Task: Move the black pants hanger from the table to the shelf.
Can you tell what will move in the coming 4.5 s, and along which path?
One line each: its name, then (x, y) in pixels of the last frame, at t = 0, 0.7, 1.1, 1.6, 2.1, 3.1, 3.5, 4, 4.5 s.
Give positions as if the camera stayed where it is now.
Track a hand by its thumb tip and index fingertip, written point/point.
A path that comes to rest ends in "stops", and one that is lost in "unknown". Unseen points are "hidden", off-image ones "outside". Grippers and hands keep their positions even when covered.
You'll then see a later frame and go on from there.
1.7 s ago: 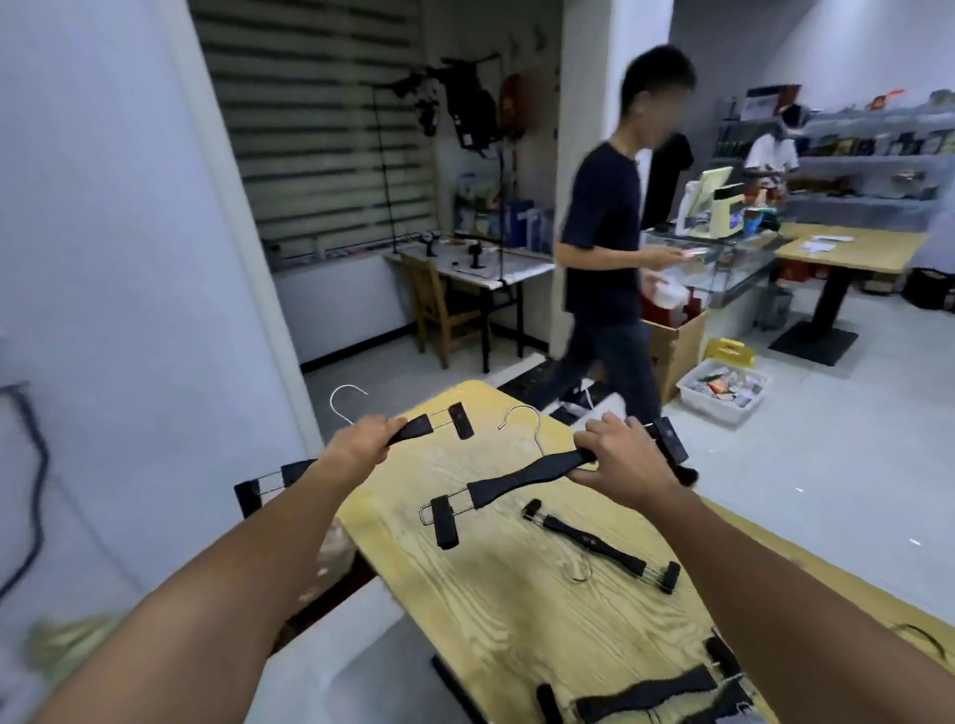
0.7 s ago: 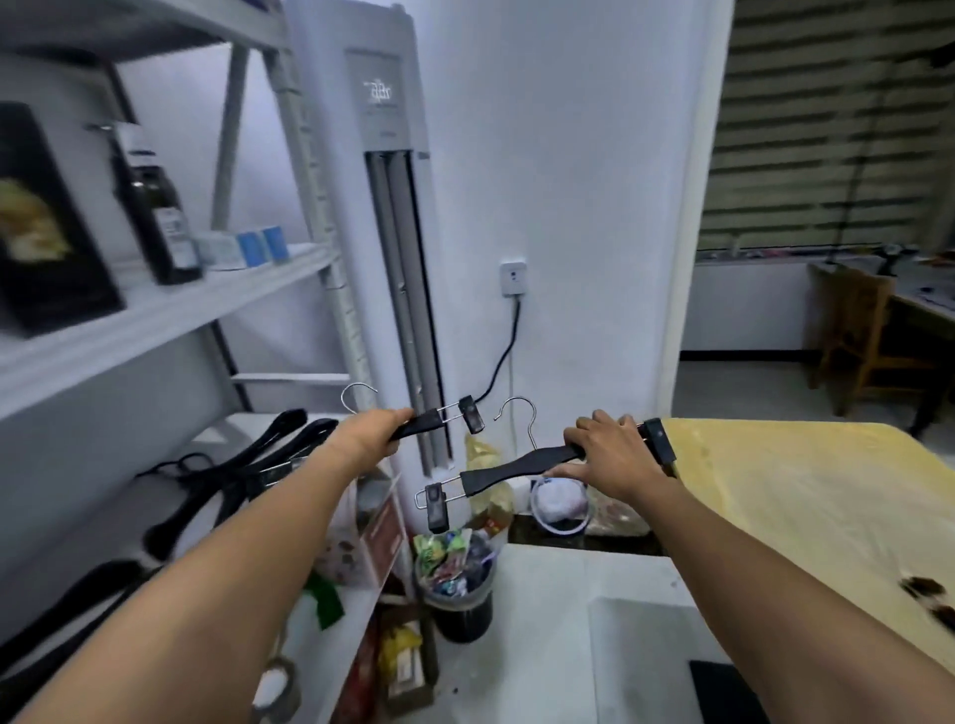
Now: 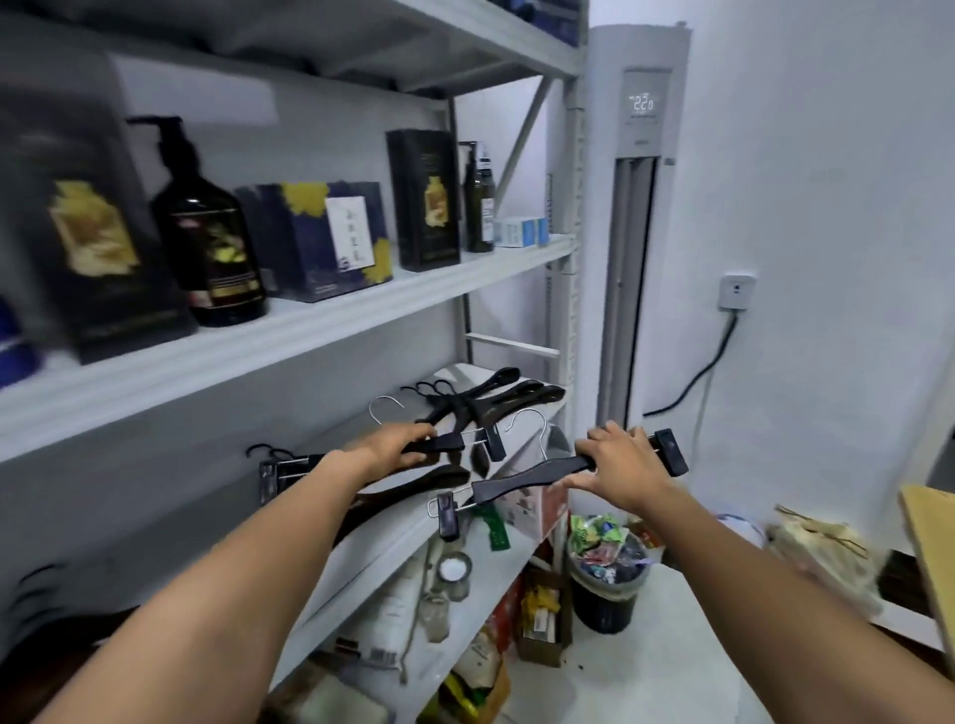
black pants hanger: (385, 452) outside outside hidden outside outside outside stops
black pants hanger: (552, 472) (339, 580) outside outside outside outside outside outside outside
left hand: (423, 454)/(433, 435) (100, 694)/(124, 638) outside outside outside outside outside outside outside
right hand: (548, 484)/(578, 457) (338, 605)/(362, 545) outside/(203, 672) outside outside outside outside outside outside

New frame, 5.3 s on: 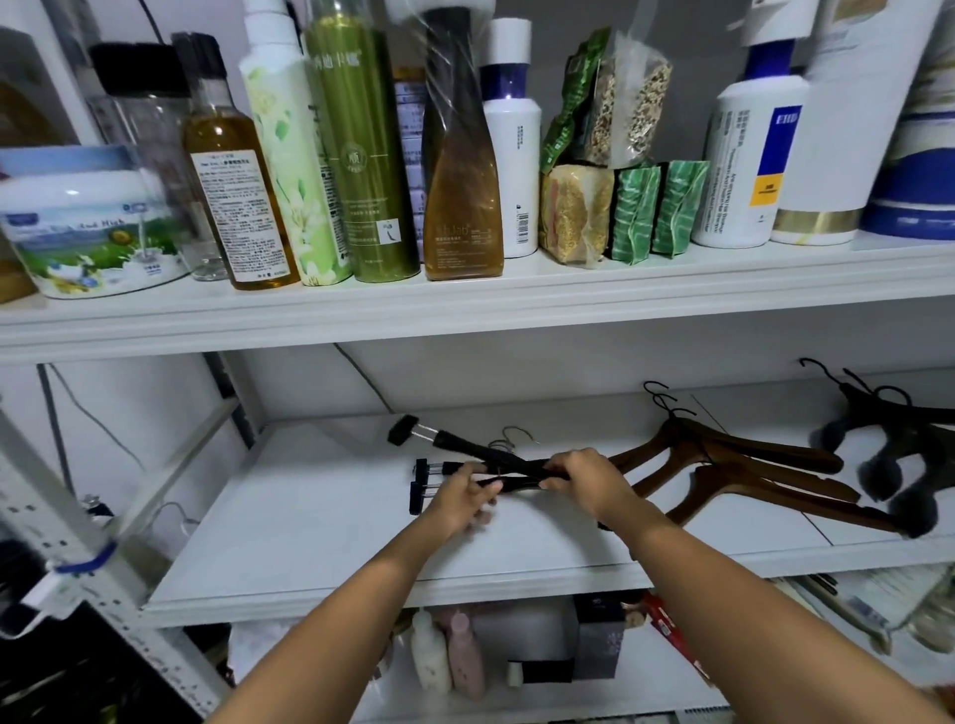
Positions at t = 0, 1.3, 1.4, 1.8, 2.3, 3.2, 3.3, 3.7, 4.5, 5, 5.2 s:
black pants hanger: (507, 460) (505, 490) (504, 491) (503, 490) (507, 487) (518, 504) (518, 504) hidden hidden hidden hidden
left hand: (499, 484)/(493, 474) (497, 486)/(483, 466) (496, 484)/(481, 467) (487, 492)/(481, 466) (491, 481)/(484, 453) (928, 478)/(929, 420) outside outside unknown
right hand: (543, 480)/(546, 473) (538, 494)/(532, 478) (539, 493)/(529, 476) (537, 490)/(533, 452) (537, 488)/(544, 451) outside outside outside unknown

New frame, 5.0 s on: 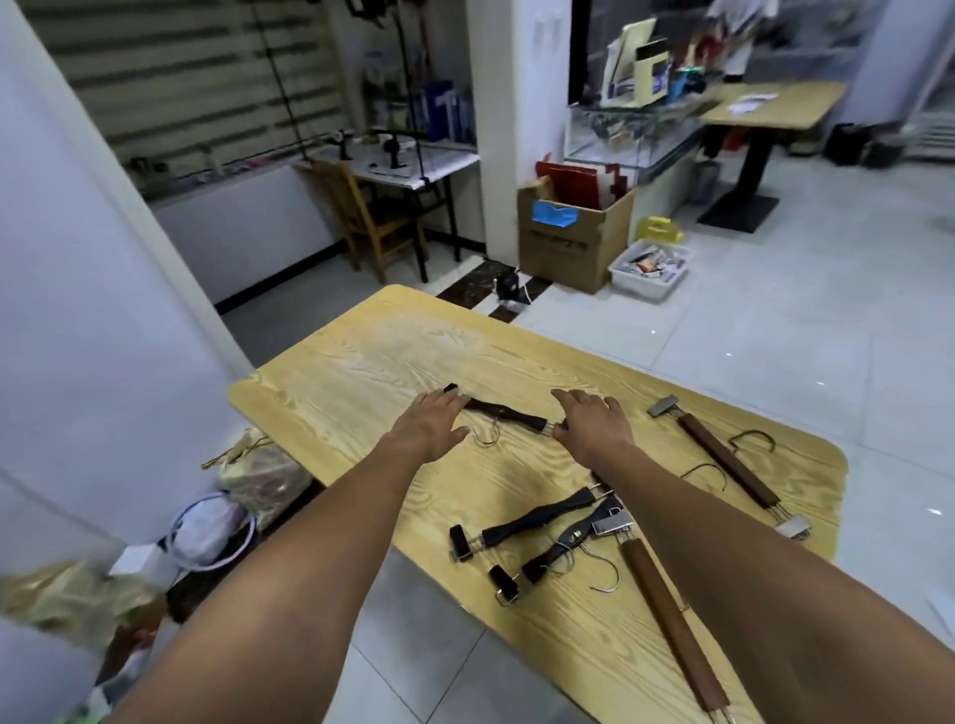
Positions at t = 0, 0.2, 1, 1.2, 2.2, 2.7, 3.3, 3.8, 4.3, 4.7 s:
black pants hanger with gold label: (500, 412) (500, 412) (500, 412) (502, 412) (462, 438) (481, 451) (468, 455) (443, 435) (438, 438) (427, 438)
left hand: (466, 425)/(467, 389) (466, 418)/(469, 386) (491, 417)/(511, 400) (478, 422)/(509, 404) (445, 446)/(456, 423) (474, 460)/(482, 430) (461, 449)/(482, 433) (443, 435)/(447, 421) (438, 439)/(437, 423) (428, 439)/(422, 425)
right hand: (554, 424)/(554, 387) (560, 421)/(560, 387) (565, 423)/(564, 399) (561, 426)/(560, 400) (537, 426)/(533, 408) (543, 431)/(540, 414) (566, 443)/(563, 428) (559, 470)/(553, 459) (562, 502)/(558, 498) (563, 498)/(576, 495)

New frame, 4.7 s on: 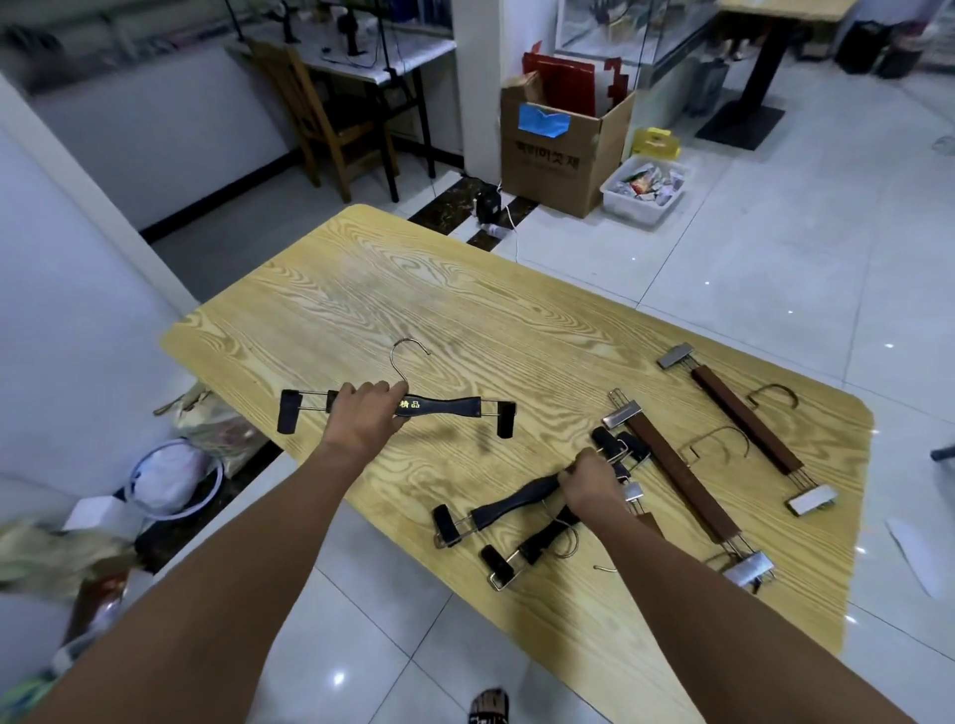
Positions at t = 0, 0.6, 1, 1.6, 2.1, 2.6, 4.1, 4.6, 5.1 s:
black pants hanger with gold label: (404, 405) (421, 369) (423, 346) (391, 337) (370, 343) (331, 313) hidden hidden hidden
black pants hanger: (536, 490) (539, 497) (540, 501) (474, 456) (467, 464) (472, 402) outside hidden hidden
left hand: (407, 406)/(398, 388) (421, 372)/(417, 354) (423, 348)/(426, 330) (391, 338)/(392, 323) (371, 344)/(370, 329) (335, 317)/(329, 305) unknown
right hand: (567, 471)/(580, 466) (557, 472)/(588, 468) (547, 478)/(584, 480) (471, 448)/(476, 406) (452, 506)/(473, 482) (469, 441)/(485, 419) outside unknown

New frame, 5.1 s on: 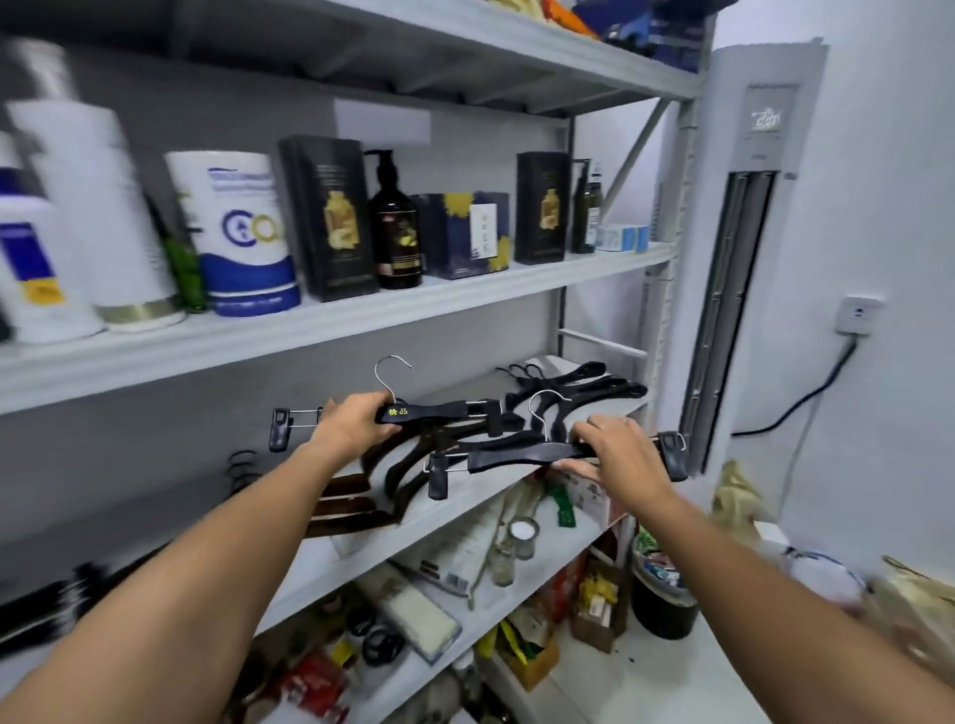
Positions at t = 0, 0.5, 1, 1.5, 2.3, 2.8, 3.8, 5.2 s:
black pants hanger with gold label: (394, 413) (169, 492) outside outside outside outside outside outside
black pants hanger: (548, 452) (337, 494) (197, 544) (114, 589) outside outside outside outside
left hand: (396, 421)/(387, 409) (170, 501)/(161, 482) outside outside outside outside outside outside
right hand: (551, 463)/(580, 450) (350, 500)/(379, 485) (210, 549)/(228, 514) (128, 587)/(178, 560) (4, 656)/(92, 620) (19, 667)/(73, 633) outside outside

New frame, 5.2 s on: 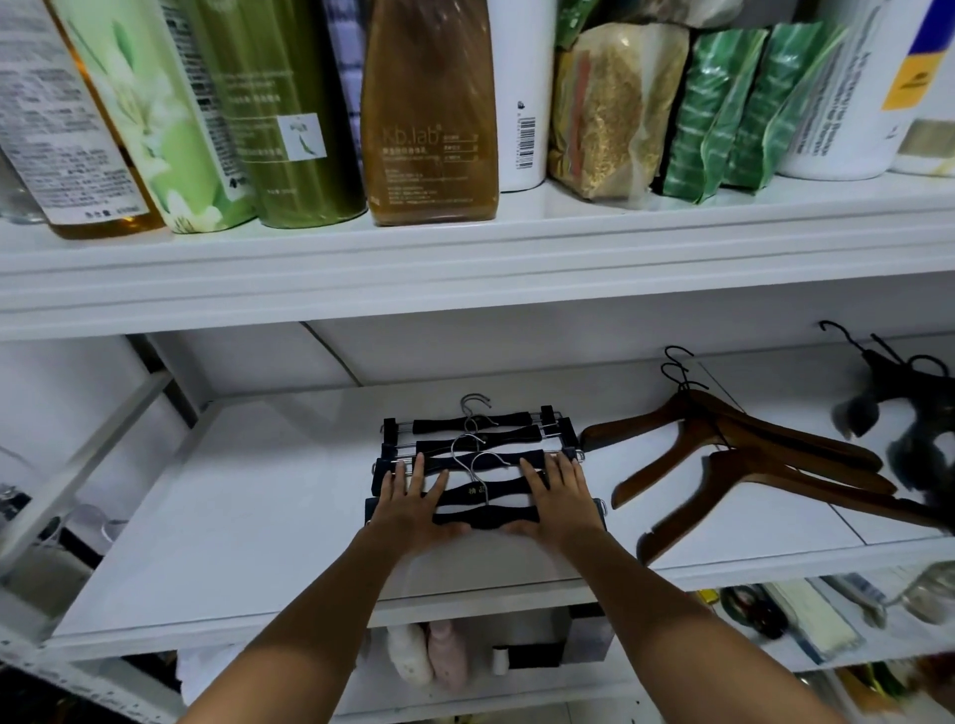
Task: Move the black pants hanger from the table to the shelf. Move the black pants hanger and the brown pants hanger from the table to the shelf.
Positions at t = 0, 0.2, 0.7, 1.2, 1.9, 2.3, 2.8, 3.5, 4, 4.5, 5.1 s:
left hand: (481, 522)/(443, 463) (480, 514)/(442, 457) (473, 503)/(447, 442) (590, 431)/(579, 380) outside unknown
right hand: (495, 516)/(523, 449) (490, 508)/(520, 445) (501, 506)/(526, 434) (636, 435)/(663, 382) outside unknown

